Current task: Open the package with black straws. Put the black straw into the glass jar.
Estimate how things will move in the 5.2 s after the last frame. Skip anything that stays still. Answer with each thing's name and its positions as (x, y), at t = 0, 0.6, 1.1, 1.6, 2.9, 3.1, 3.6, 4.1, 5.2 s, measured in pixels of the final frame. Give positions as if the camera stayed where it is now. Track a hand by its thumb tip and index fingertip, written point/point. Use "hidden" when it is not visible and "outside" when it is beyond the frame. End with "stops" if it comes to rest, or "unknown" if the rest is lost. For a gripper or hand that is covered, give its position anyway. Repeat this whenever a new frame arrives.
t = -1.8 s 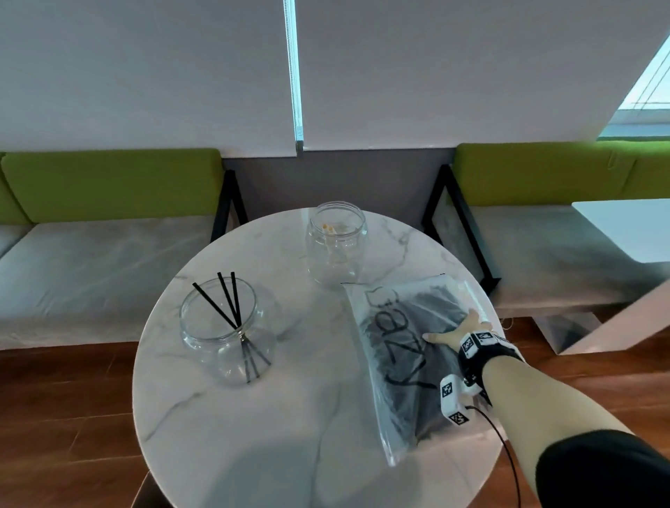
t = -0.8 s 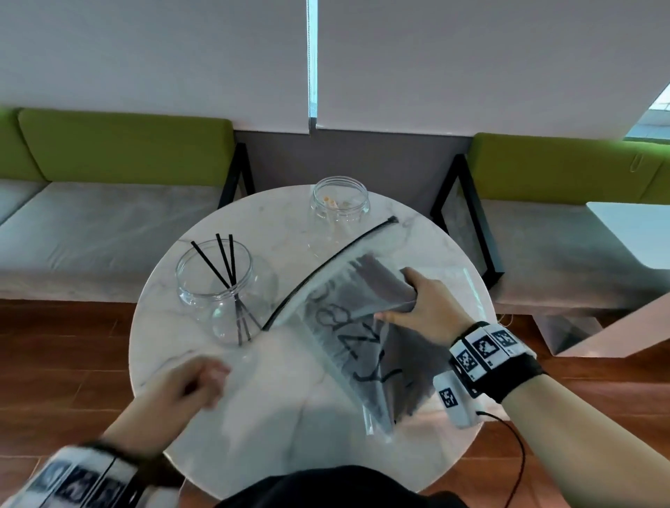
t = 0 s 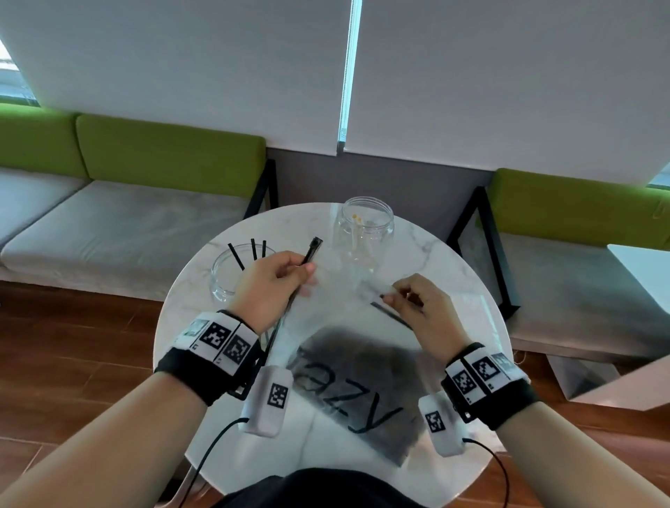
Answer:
frosted zip bag of black straws: (354, 361) (351, 366) (344, 372) (353, 352) (349, 358) (354, 364) (352, 367) (356, 373) (344, 377)
left hand: (312, 264)/(313, 269) (313, 254)/(315, 256) (331, 252)/(333, 252) (268, 299)/(269, 305) (296, 300)/(304, 286) (303, 305)/(318, 284) (322, 293)/(314, 274) (338, 311)/(328, 273) (314, 304)/(307, 272)
right hand: (385, 297)/(392, 303) (378, 295)/(374, 282) (333, 263)/(335, 261) (414, 226)/(417, 231) (403, 241)/(404, 232) (344, 292)/(337, 269) (362, 307)/(381, 311) (350, 342)/(344, 275) (358, 392)/(329, 303)

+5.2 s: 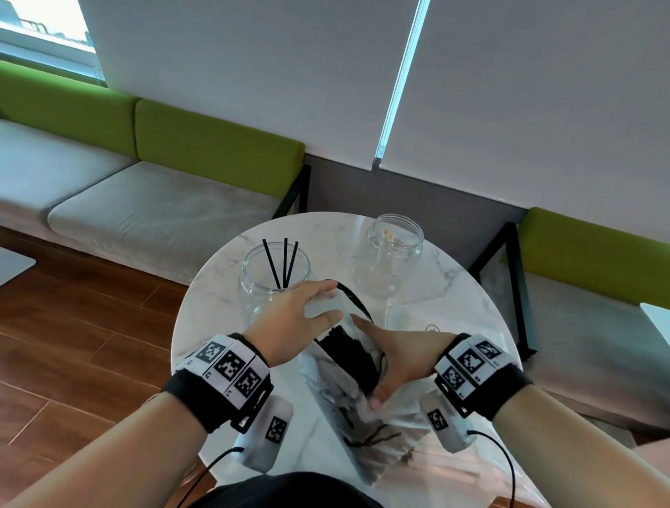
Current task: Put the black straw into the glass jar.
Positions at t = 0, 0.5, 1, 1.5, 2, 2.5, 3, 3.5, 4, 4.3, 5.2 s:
frosted zip bag of black straws: (358, 388) (349, 368) (323, 344) (317, 349) (324, 344) (325, 346) (316, 355) (317, 352) (323, 345) (326, 339) (325, 335)
left hand: (340, 311)/(337, 278) (334, 381)/(327, 293) (310, 318)/(294, 301) (316, 346)/(299, 306) (319, 331)/(302, 291) (326, 335)/(309, 315) (311, 376)/(314, 301) (309, 353)/(305, 322) (306, 324)/(294, 322) (308, 317)/(301, 313) (317, 329)/(309, 309)
right hand: (370, 405)/(352, 312) (343, 352)/(346, 309) (341, 319)/(337, 286) (338, 334)/(341, 301) (360, 324)/(353, 298) (351, 321)/(352, 282) (305, 336)/(298, 292) (306, 337)/(305, 303) (354, 300)/(352, 292) (365, 294)/(358, 286) (348, 311)/(351, 275)

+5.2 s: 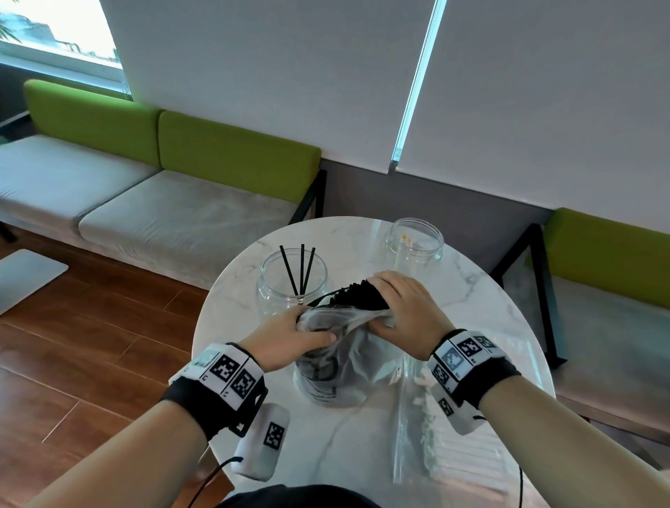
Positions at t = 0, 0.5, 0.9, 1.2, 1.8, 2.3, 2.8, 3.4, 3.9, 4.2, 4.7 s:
left hand: (335, 337)/(327, 317) (326, 346)/(330, 318) (321, 347)/(323, 313) (332, 343)/(323, 316) (332, 316)/(319, 314) (327, 312)/(325, 309) (326, 317)/(330, 319) (327, 350)/(336, 311) (332, 351)/(335, 314) (335, 361)/(339, 320) (323, 357)/(328, 339)
right hand: (367, 319)/(369, 282) (342, 326)/(337, 298) (347, 330)/(331, 311) (362, 338)/(339, 324) (348, 364)/(346, 366) (350, 359)/(349, 334) (352, 357)/(357, 358) (350, 356)/(337, 352) (349, 367)/(354, 361) (343, 346)/(359, 333) (362, 321)/(371, 325)

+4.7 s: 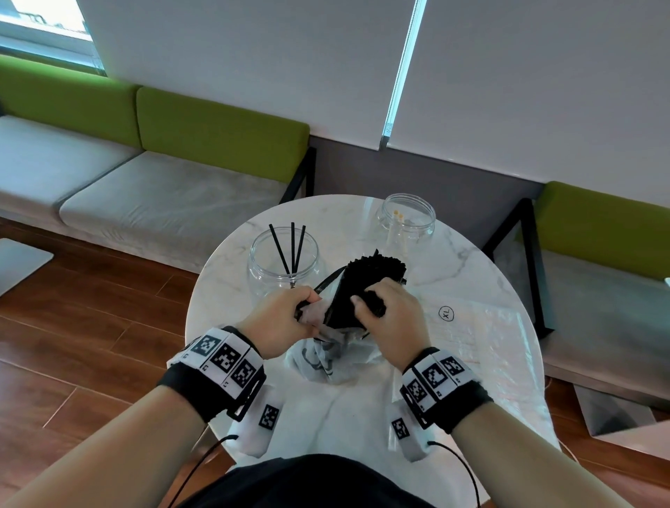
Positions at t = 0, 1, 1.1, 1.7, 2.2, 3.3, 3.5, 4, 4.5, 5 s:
left hand: (317, 333)/(321, 315) (327, 338)/(327, 343) (330, 340)/(331, 342) (322, 349)/(328, 345) (326, 342)/(324, 327) (322, 354)/(325, 334) (325, 349)/(330, 331) (321, 349)/(315, 330) (318, 347)/(313, 326) (309, 352)/(319, 336)
right hand: (354, 296)/(363, 300) (344, 342)/(348, 341) (351, 330)/(354, 336) (340, 352)/(346, 355) (349, 363)/(340, 364) (345, 352)/(344, 331) (337, 350)/(339, 338) (365, 315)/(373, 317) (391, 288)/(406, 274) (352, 339)/(374, 277)

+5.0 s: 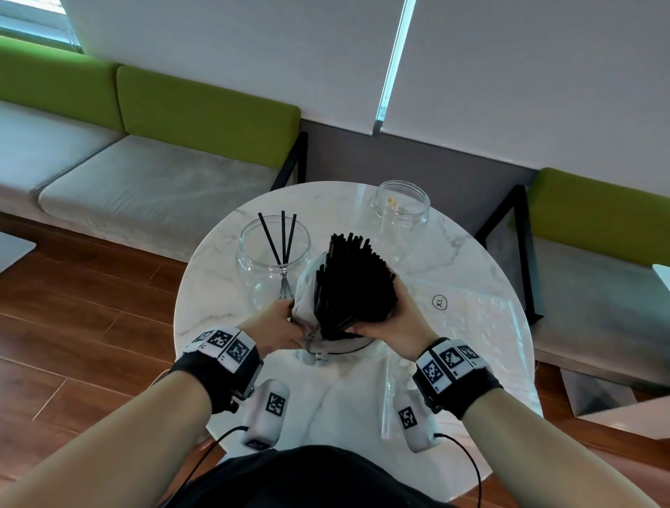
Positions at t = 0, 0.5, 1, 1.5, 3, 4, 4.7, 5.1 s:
frosted zip bag of black straws: (343, 304) (347, 311) (348, 313) (339, 316) (250, 335) (193, 309) (198, 307) (217, 308)
handful of black straws: hidden hidden hidden hidden hidden (233, 294) (238, 266) (260, 242)
left hand: (301, 345)/(310, 328) (334, 349)/(310, 268) (334, 332)/(316, 303) (323, 316)/(309, 305) (223, 359)/(219, 341) (184, 322)/(183, 273) (191, 320)/(190, 293) (190, 319)/(179, 305)
right hand: (345, 331)/(367, 267) (344, 329)/(365, 275) (343, 339)/(356, 284) (349, 326)/(357, 295) (249, 369)/(258, 318) (206, 311)/(228, 283) (215, 274)/(218, 269) (240, 245)/(239, 240)

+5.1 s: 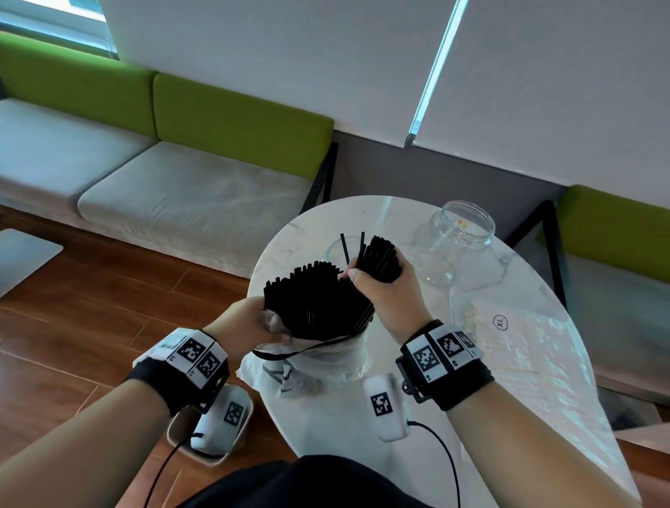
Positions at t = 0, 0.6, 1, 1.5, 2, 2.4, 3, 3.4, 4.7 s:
frosted zip bag of black straws: (311, 330) (309, 328) (306, 327) (305, 327) (303, 322) stops
handful of black straws: (375, 270) (396, 251) (435, 233) (436, 232) (385, 253) (366, 257) (351, 260) (367, 260) (365, 258)
left hand: (285, 340)/(276, 327) (283, 338)/(277, 320) (264, 325)/(264, 321) (272, 325)/(262, 316) (269, 320)/(261, 312) (267, 321)/(267, 308) (275, 316)/(272, 300) (274, 316)/(272, 301) (269, 327)/(268, 314)
right hand: (353, 273)/(354, 268) (387, 219)/(396, 209) (451, 180)/(469, 173) (441, 181)/(459, 169) (378, 232)/(389, 230) (364, 252)/(390, 228) (339, 235)/(336, 236) (373, 225)/(370, 227) (328, 329)/(342, 302)

